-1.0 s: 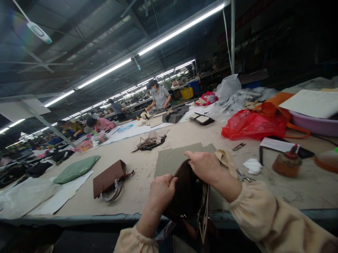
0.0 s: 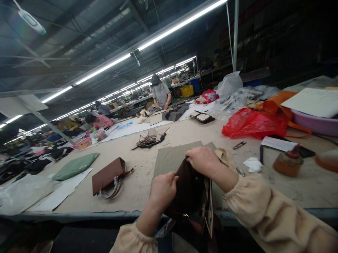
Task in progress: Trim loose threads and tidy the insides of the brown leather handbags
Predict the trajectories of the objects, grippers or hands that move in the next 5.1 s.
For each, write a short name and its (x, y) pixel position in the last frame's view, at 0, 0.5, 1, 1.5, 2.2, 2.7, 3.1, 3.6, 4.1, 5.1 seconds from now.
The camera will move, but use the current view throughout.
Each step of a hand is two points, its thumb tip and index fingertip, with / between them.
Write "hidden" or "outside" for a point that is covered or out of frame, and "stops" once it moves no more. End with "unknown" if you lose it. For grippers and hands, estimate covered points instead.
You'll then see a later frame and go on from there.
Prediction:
left hand: (176, 177)/(177, 177) (180, 174)/(177, 168) (181, 166)/(179, 171) (180, 163)/(178, 169) (182, 160)/(182, 163) (180, 158)/(181, 161) (173, 162)/(179, 162) (175, 168)/(179, 164) (179, 158)/(180, 160) (177, 161)/(178, 161)

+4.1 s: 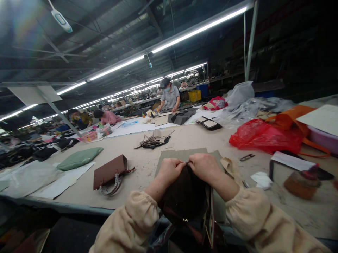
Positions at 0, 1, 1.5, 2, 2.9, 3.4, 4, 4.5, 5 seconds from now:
brown leather handbag with olive lining: (189, 204) (188, 203) (188, 204) (192, 205) (206, 213) (200, 220) (172, 226) (181, 216) (179, 215)
left hand: (184, 163)/(185, 165) (182, 166)/(183, 166) (171, 160)/(171, 165) (176, 206)/(171, 185) (182, 207)/(180, 192) (179, 210)/(183, 212) (143, 243)/(149, 220) (176, 201)/(179, 195) (175, 194)/(174, 192)
right hand: (190, 162)/(191, 164) (190, 163)/(192, 165) (190, 163)/(191, 165) (187, 163)/(185, 163) (207, 159)/(206, 146) (216, 233)/(220, 199) (205, 220)/(191, 186) (209, 207)/(192, 180) (209, 206)/(192, 187)

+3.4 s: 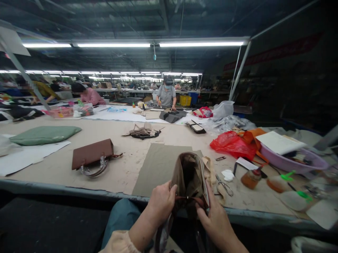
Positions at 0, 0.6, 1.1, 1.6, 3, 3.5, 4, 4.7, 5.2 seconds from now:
brown leather handbag with olive lining: (190, 193) (170, 195) (176, 191) (173, 190) (173, 188) (171, 186) (172, 185) (172, 188) (171, 190)
left hand: (175, 185)/(176, 189) (150, 203)/(153, 189) (173, 179)/(176, 175) (172, 174)/(171, 173) (180, 172)/(178, 172) (179, 170)/(177, 172) (179, 169)/(177, 171) (173, 167)/(171, 169) (174, 164)/(172, 165)
right hand: (200, 202)/(207, 179) (193, 194)/(186, 169) (198, 185)/(187, 165) (197, 185)/(185, 170) (188, 178)/(184, 174) (188, 174)/(183, 173) (186, 173)/(183, 173) (187, 172)/(184, 174) (186, 171)/(185, 171)

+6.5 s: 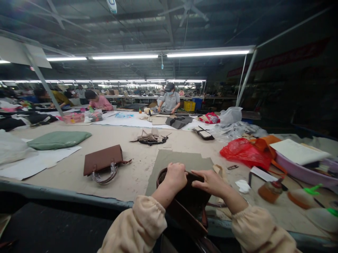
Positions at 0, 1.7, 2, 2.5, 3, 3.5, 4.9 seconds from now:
brown leather handbag with olive lining: (187, 202) (187, 206) (185, 207) (184, 207) (189, 210) stops
left hand: (186, 172)/(184, 173) (178, 172)/(176, 173) (176, 173)/(173, 175) (177, 180)/(172, 177) (178, 181)/(174, 178) (181, 174)/(176, 174) (179, 179)/(176, 164)
right hand: (192, 182)/(189, 173) (188, 180)/(189, 186) (184, 182)/(178, 177) (180, 177)/(184, 184) (186, 181)/(191, 188) (190, 181)/(194, 188) (182, 177)/(187, 185)

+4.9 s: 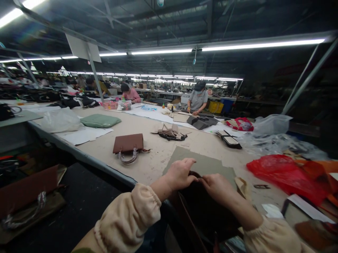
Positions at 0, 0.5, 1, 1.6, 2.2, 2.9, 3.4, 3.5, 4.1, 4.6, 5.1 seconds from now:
brown leather handbag with olive lining: (205, 213) (194, 214) (206, 213) (209, 209) (208, 208) (207, 207) (207, 207) (206, 207) (205, 207) (205, 206) (201, 204)
left hand: (196, 179)/(195, 164) (175, 172)/(184, 167) (194, 175)/(195, 169) (201, 168)/(197, 169) (200, 168)/(196, 169) (200, 166)/(196, 167) (197, 166)/(193, 168) (197, 166)/(193, 168) (198, 167)/(194, 168) (196, 166)/(193, 168) (190, 165)/(189, 167)
right hand: (200, 178)/(203, 187) (200, 183)/(204, 193) (206, 178)/(208, 186) (211, 175)/(213, 185) (210, 175)/(212, 185) (210, 175)/(207, 171) (207, 174)/(203, 168) (204, 173)/(201, 171) (205, 170)/(202, 175) (202, 170)/(199, 172) (197, 166)/(197, 174)

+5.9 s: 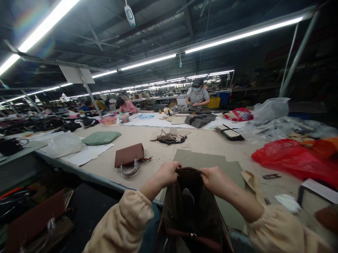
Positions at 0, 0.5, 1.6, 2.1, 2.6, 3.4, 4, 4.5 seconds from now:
brown leather handbag with olive lining: (192, 214) (192, 214) (190, 209) (189, 207) stops
left hand: (177, 175)/(182, 169) (184, 172)/(186, 173) (184, 170)/(184, 173) (184, 169)/(184, 172) (183, 170)/(184, 171) (184, 169)/(184, 172) (184, 169)/(183, 173) (188, 170)/(187, 171)
right hand: (201, 173)/(198, 180) (199, 178)/(197, 171) (193, 171)/(195, 174) (194, 170)/(195, 173) (192, 171)/(190, 173) (192, 169)/(190, 172) (193, 168)/(192, 172) (194, 168)/(194, 171)

